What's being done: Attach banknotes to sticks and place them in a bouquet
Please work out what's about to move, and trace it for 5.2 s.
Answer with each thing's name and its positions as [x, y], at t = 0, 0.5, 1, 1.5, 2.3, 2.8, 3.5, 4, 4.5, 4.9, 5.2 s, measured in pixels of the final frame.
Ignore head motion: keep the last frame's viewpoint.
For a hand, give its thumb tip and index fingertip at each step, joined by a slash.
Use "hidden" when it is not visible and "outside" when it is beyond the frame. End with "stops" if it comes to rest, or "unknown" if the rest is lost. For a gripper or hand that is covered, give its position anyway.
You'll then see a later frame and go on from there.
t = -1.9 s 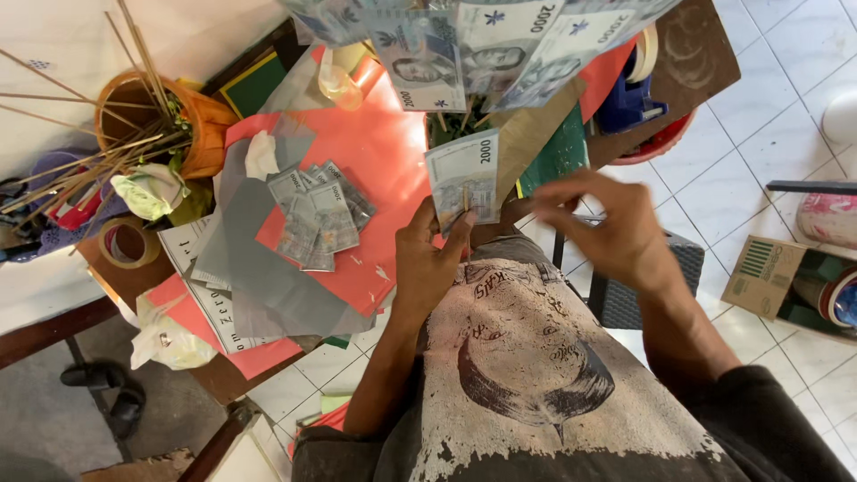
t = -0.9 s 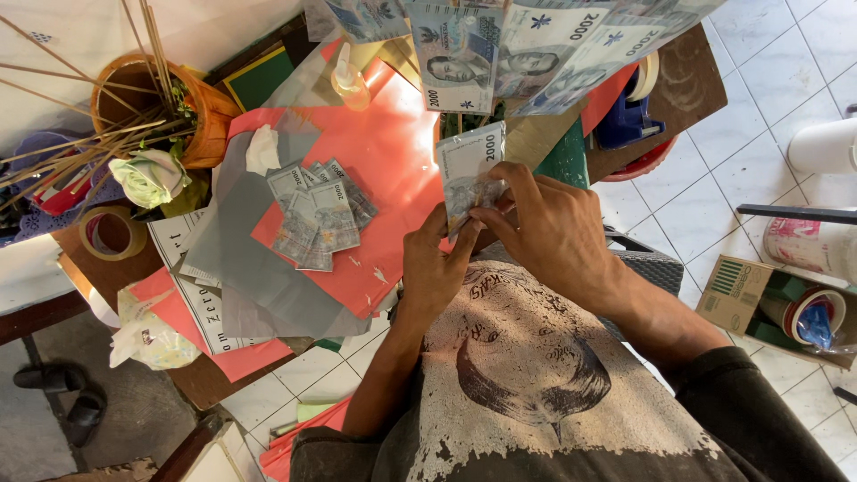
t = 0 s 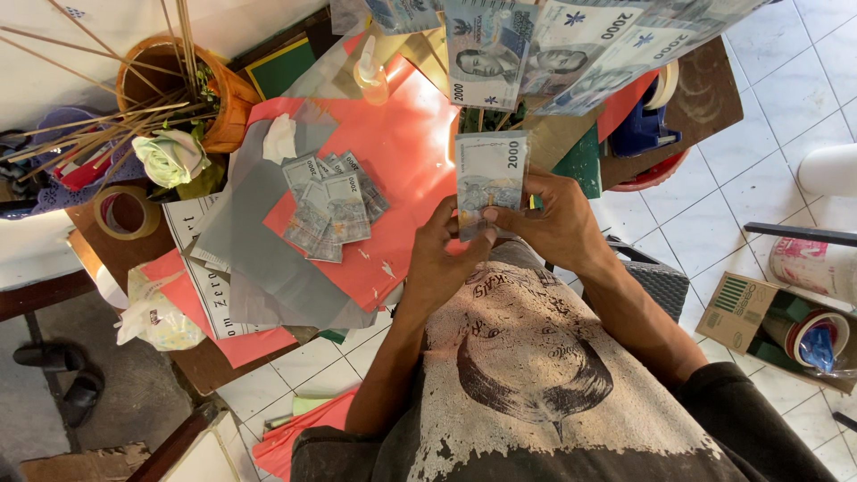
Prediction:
2000 banknote on a stick: [490, 174] [478, 179] [436, 172] [410, 173] [392, 43] [398, 57] [414, 64] stops
left hand: [497, 231]/[487, 201] [466, 211]/[474, 208] [434, 206]/[441, 204] [459, 237]/[453, 220] [440, 105]/[447, 94] [444, 113]/[454, 110] [451, 117]/[458, 105] [451, 117]/[462, 110] stops
right hand: [484, 205]/[486, 189] [479, 215]/[492, 211] [471, 234]/[476, 234] [458, 224]/[461, 223] [465, 165]/[527, 117] [463, 160]/[525, 120] [465, 155]/[523, 118] stops

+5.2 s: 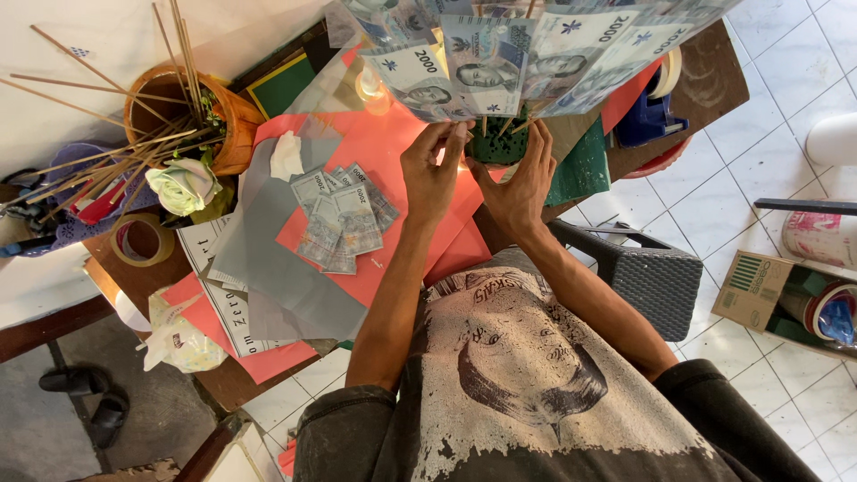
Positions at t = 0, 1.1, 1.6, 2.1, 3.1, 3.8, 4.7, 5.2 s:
2000 banknote on a stick: [419, 80] [420, 78] [416, 63] stops
left hand: [459, 130]/[468, 123] [433, 103]/[418, 87] [451, 81]/[440, 85] [436, 66]/[433, 54] [439, 155]/[413, 119] [377, 206]/[371, 195] [268, 211]/[265, 209] [316, 205]/[314, 201]
right hand: [469, 157]/[527, 116] [473, 160]/[526, 118] [471, 157]/[527, 116] [471, 159]/[526, 117] [473, 165]/[536, 117] [479, 234]/[487, 221] [483, 176]/[528, 160] [452, 144]/[523, 109]

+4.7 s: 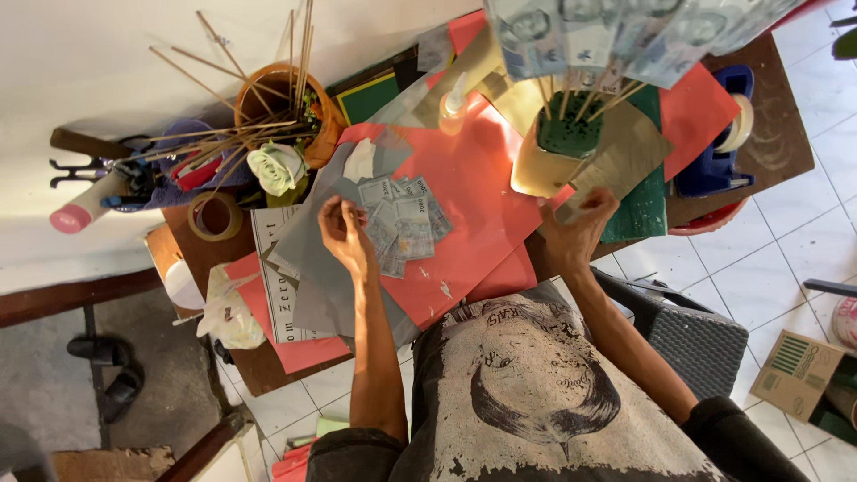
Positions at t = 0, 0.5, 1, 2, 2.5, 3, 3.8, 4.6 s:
2000 banknote in a clear sleeve: hidden hidden [411, 222] [421, 219] [369, 234] [367, 230] [350, 217] [414, 251]
left hand: [343, 202]/[339, 201] [384, 205]/[382, 202] [393, 225]/[372, 210] [433, 236]/[419, 213] [372, 244]/[367, 271] [370, 238]/[362, 268] [357, 223]/[366, 235] [405, 248]/[416, 249]
right hand: [544, 202]/[591, 192] [523, 166]/[596, 142] [470, 224]/[471, 218] [418, 217]/[421, 210] [305, 127]/[291, 126] [236, 128]/[237, 138] [375, 132]/[379, 133] [473, 226]/[466, 222]

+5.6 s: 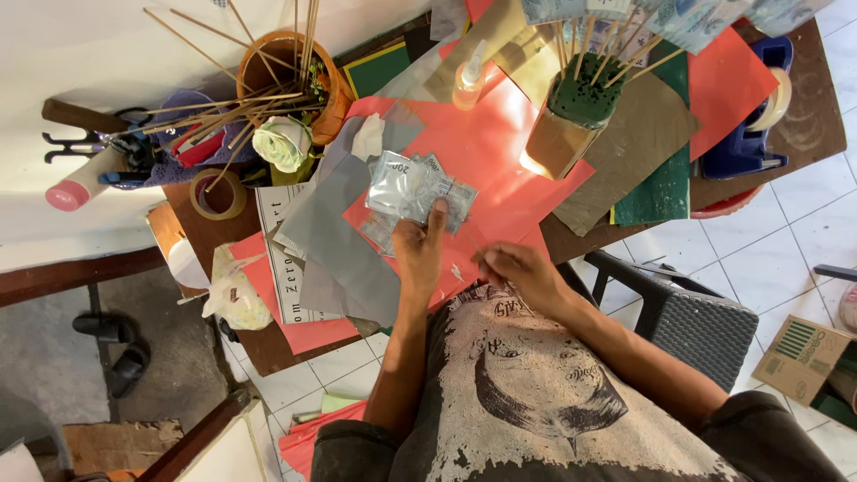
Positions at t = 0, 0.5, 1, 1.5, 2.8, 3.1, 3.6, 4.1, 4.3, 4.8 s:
2000 banknote in a clear sleeve: [418, 191] [448, 196] [446, 194] [432, 184] [571, 199] [595, 186] [638, 169] [670, 165] [685, 168] [675, 167]
thin bamboo stick: hidden [491, 231] [481, 229] [459, 211] [582, 241] [604, 230] [646, 215] [666, 216] [675, 226] [659, 226]
left hand: [444, 204]/[431, 256] [456, 211]/[455, 236] [460, 219]/[451, 243] [445, 206]/[438, 233] [580, 219]/[576, 226] [605, 208]/[600, 214] [651, 190]/[622, 217] [678, 184]/[638, 212] [685, 193]/[646, 218] [682, 195]/[654, 216]
right hand: [489, 256]/[475, 261] [497, 234]/[494, 231] [484, 230]/[490, 223] [492, 231]/[487, 232] [762, 148]/[757, 153] [778, 142]/[776, 149] [749, 176]/[746, 179] [745, 201]/[738, 193] [703, 196]/[701, 199] [670, 188]/[677, 191]

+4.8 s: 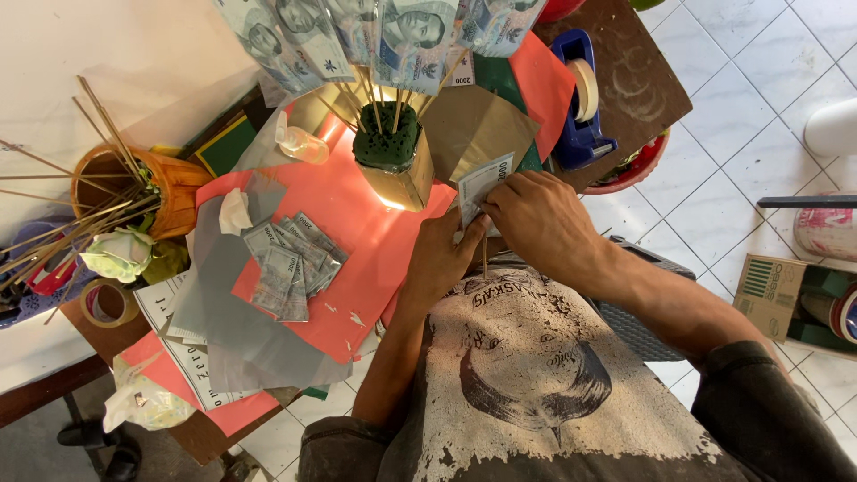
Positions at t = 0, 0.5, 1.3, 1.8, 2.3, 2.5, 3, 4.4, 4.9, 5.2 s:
2000 banknote in a clear sleeve: [482, 187] [482, 197] [476, 166] [535, 70] [526, 55] [522, 53] [511, 41] [512, 51] stops
thin bamboo stick: [485, 246] [489, 248] [498, 222] [441, 135] [433, 118] stops
left hand: [486, 216]/[478, 237] [490, 222]/[482, 240] [499, 220]/[461, 179] [419, 158]/[336, 135] [408, 158]/[339, 134] [409, 160]/[342, 137] [406, 162]/[344, 137] [409, 159]/[349, 136] stops
right hand: [488, 207]/[497, 207] [488, 220]/[507, 189] [493, 226]/[494, 218] [457, 118]/[457, 128] [453, 109]/[448, 115] [452, 108]/[447, 113] [437, 108]/[440, 111] [435, 123]/[436, 121] stops

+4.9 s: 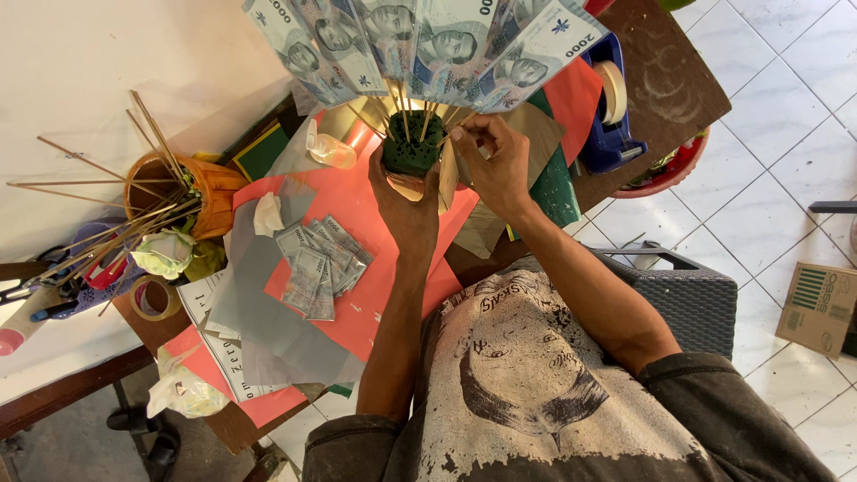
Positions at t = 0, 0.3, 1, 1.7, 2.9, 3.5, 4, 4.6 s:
2000 banknote on a stick: [297, 51] [297, 51] [297, 51] [297, 51] [331, 192] [333, 180] [328, 173] [326, 171]
thin bamboo stick: [458, 125] [456, 126] [458, 130] [469, 148] stops
banknote bouquet in green foam and gold base: [414, 116] [414, 116] [414, 116] [416, 121] [432, 145] [430, 143] stops
left hand: [437, 166]/[377, 145] [434, 166]/[378, 144] [439, 165]/[380, 147] [445, 171]/[383, 155] [413, 193]/[415, 183] [424, 184]/[416, 170] [420, 181]/[417, 171] [410, 184]/[412, 173]
right hand: [459, 129]/[461, 131] [457, 132]/[459, 132] [455, 137]/[460, 140] [453, 167]/[457, 149] [458, 195]/[471, 158] [449, 195]/[468, 151] stops

